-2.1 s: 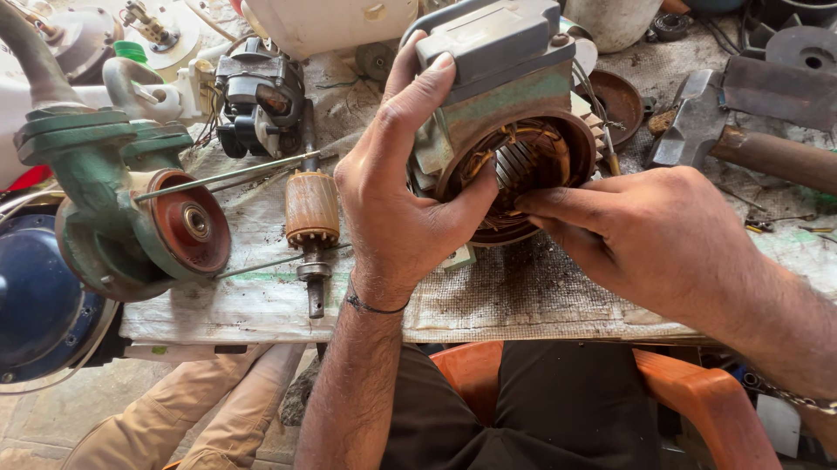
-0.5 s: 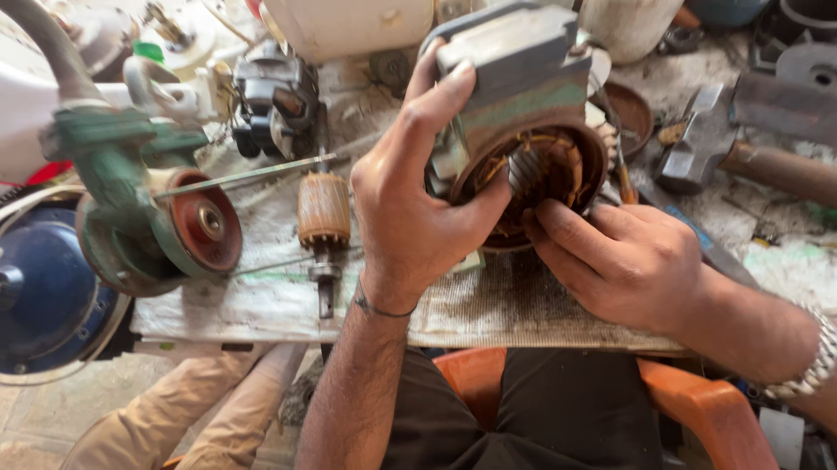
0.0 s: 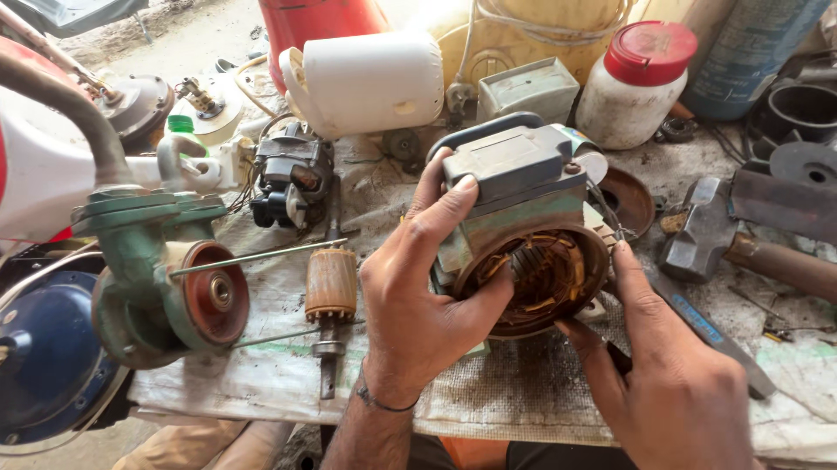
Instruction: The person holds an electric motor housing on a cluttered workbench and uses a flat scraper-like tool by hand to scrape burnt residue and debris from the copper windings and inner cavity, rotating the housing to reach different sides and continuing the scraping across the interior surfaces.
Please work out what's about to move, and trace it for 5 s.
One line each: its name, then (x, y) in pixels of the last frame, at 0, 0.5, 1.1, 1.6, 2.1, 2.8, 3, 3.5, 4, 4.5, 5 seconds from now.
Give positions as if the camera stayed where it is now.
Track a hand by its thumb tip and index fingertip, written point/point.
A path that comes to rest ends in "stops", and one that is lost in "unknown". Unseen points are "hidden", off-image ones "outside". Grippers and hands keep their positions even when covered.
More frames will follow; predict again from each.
green electric motor housing with copper windings: (521, 232) (518, 231) (514, 239) (521, 227) (525, 247) (541, 273) stops
flat brown scraper-like piece: (619, 360) (619, 360) (619, 360) (619, 360) (640, 375) (662, 419) (669, 455) (619, 415) (610, 397) stops
left hand: (499, 269)/(467, 196) (501, 265)/(465, 190) (491, 264)/(460, 188) (585, 223)/(504, 77) (633, 201)/(576, 128) (647, 276)/(602, 203) (648, 292)/(605, 213) (623, 290)/(613, 227) (622, 297)/(613, 224) (625, 288)/(614, 222) (616, 286)/(606, 226)
right hand: (574, 331)/(629, 243) (554, 341)/(635, 248) (536, 346)/(626, 268) (537, 333)/(622, 252) (621, 377)/(654, 332) (646, 373)/(675, 325) (651, 370)/(702, 375) (604, 350)/(621, 347) (592, 323)/(607, 329) (602, 328)/(613, 317) (591, 331)/(606, 316)

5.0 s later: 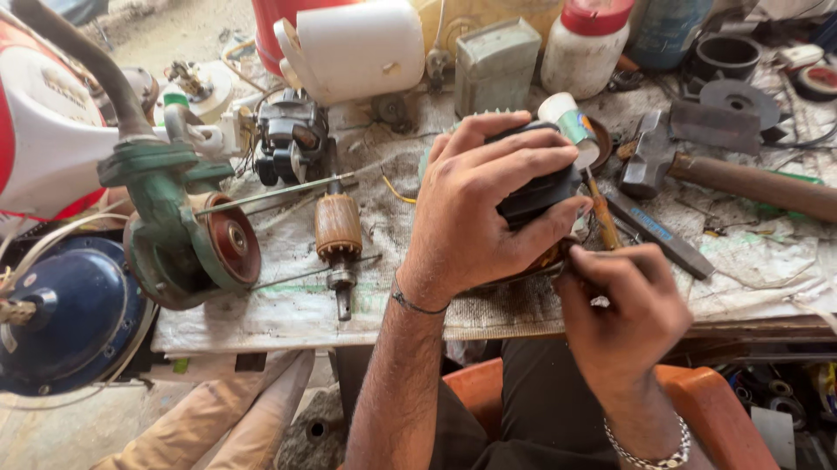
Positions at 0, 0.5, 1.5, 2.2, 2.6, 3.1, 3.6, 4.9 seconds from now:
flat brown scraper-like piece: (583, 272) (581, 269) (576, 268) (594, 322) (566, 301) (577, 289) (573, 281) (578, 281)
right hand: (567, 267)/(578, 250) (566, 261)/(572, 250) (564, 265)/(569, 250) (591, 320)/(606, 309) (566, 305)/(588, 302) (570, 296)/(594, 294) (557, 268)/(576, 270) (567, 274)/(582, 271)

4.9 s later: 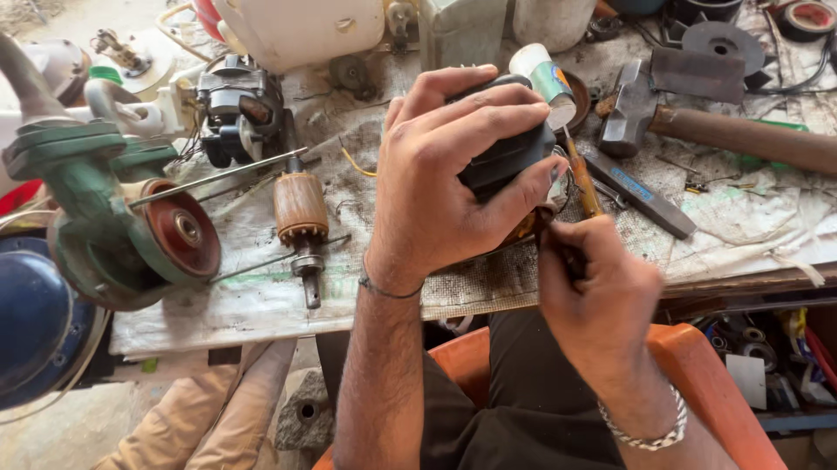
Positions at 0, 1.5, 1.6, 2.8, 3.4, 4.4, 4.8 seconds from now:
flat brown scraper-like piece: (560, 248) (553, 234) (556, 239) (552, 236) stops

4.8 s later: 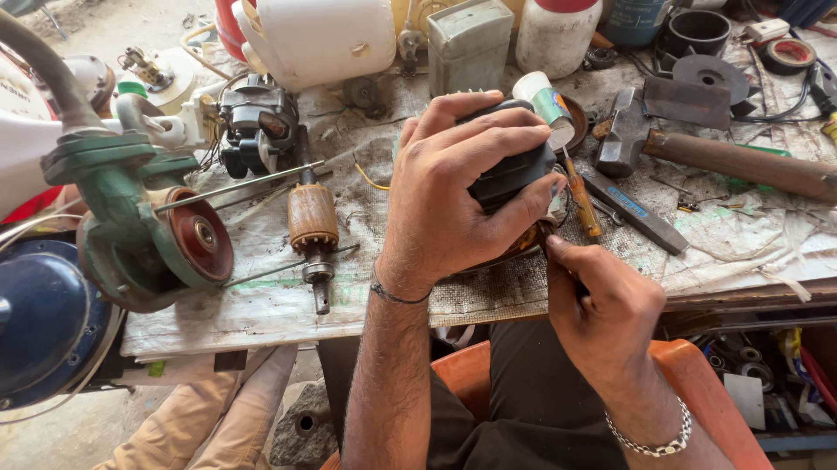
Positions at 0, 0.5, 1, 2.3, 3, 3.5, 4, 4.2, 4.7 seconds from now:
green electric motor housing with copper windings: (493, 184) (489, 187) (490, 185) (484, 179) (491, 161) (490, 159) (490, 163) (491, 164) (492, 171)
flat brown scraper-like piece: (553, 245) (551, 247) (550, 248) (573, 267) (578, 248) (510, 215) (566, 218) (549, 210) (530, 212)
left hand: (551, 184)/(540, 136) (549, 187)/(538, 139) (548, 189)/(537, 142) (560, 149)/(543, 110) (544, 61)/(520, 50) (534, 70)/(510, 54) (541, 70)/(515, 53) (542, 74)/(513, 58) (548, 89)/(516, 63)
right hand: (557, 253)/(556, 246) (556, 253)/(555, 250) (550, 251)/(551, 249) (572, 266)/(581, 261) (536, 295)/(586, 251) (505, 249)/(513, 208) (564, 220)/(566, 214) (551, 213)/(554, 193) (539, 206)/(545, 186)

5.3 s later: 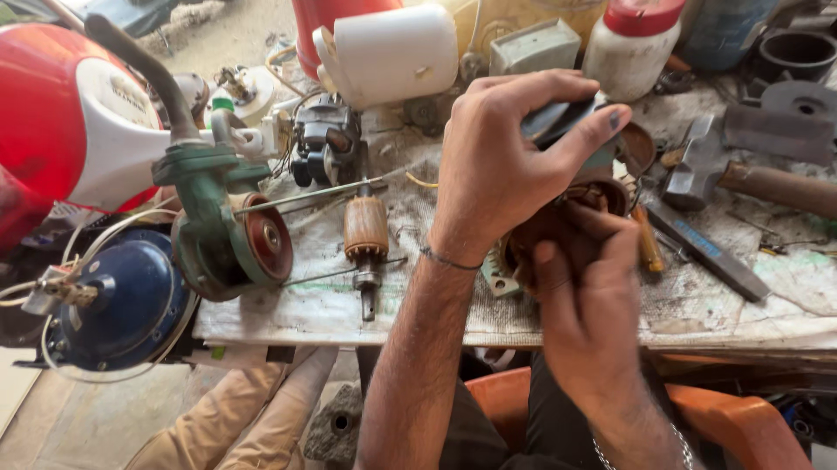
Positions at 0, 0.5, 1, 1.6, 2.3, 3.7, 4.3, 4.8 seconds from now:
green electric motor housing with copper windings: (556, 198) (557, 196) (556, 197) (563, 200) (569, 201) (562, 205) (558, 186) (550, 176)
flat brown scraper-like piece: (556, 238) (559, 238) (545, 266) (576, 242) (565, 251) (543, 289) (558, 278) (641, 296)
left hand: (622, 119)/(589, 91) (621, 124)/(588, 100) (613, 124)/(585, 98) (624, 133)/(592, 103) (629, 143)/(598, 109) (634, 155)/(602, 120) (622, 105)/(591, 80) (609, 100)/(572, 69)
right hand: (551, 241)/(574, 218) (549, 257)/(574, 237) (531, 287)/(530, 267) (572, 263)/(587, 238) (543, 262)/(557, 246) (561, 319)/(538, 288) (590, 311)/(586, 286) (656, 316)/(662, 289)

